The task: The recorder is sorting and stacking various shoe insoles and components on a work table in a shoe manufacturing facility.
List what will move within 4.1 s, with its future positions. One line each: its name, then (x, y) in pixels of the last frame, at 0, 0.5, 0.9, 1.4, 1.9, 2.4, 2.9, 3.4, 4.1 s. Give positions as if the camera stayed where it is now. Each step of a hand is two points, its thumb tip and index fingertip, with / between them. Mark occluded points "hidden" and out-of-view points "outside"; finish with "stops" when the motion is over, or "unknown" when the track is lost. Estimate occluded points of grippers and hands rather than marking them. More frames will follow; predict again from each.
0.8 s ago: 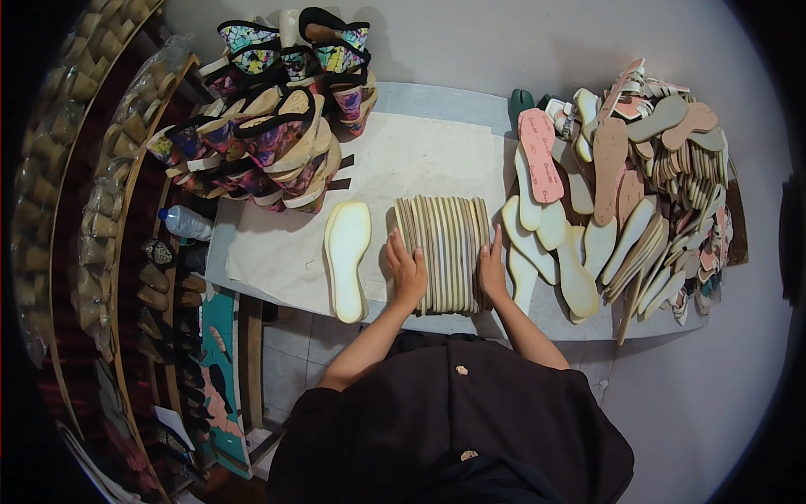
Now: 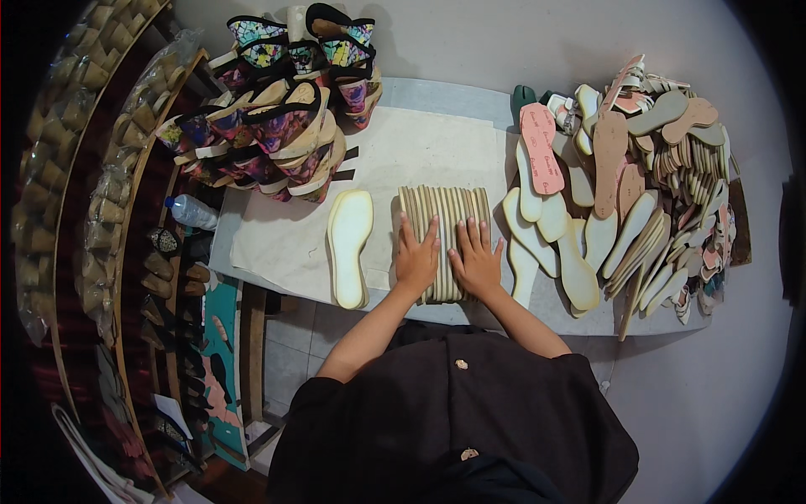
thick stack of cream insoles: (445, 242) (444, 241) (451, 221) (444, 201) (438, 200) (438, 194) (444, 227) stops
left hand: (439, 243)/(435, 219) (438, 227)/(398, 214) (408, 212)/(407, 206) (387, 222)/(395, 206) (381, 224)/(385, 204) (396, 214)/(401, 201) (415, 229)/(411, 219) (437, 258)/(410, 213) (430, 241)/(402, 213)
right hand: (452, 254)/(464, 225) (479, 231)/(492, 229) (493, 221)/(490, 220) (493, 237)/(498, 211) (490, 239)/(493, 210) (481, 229)/(490, 205) (476, 229)/(497, 215) (456, 251)/(492, 212) (468, 236)/(494, 218)

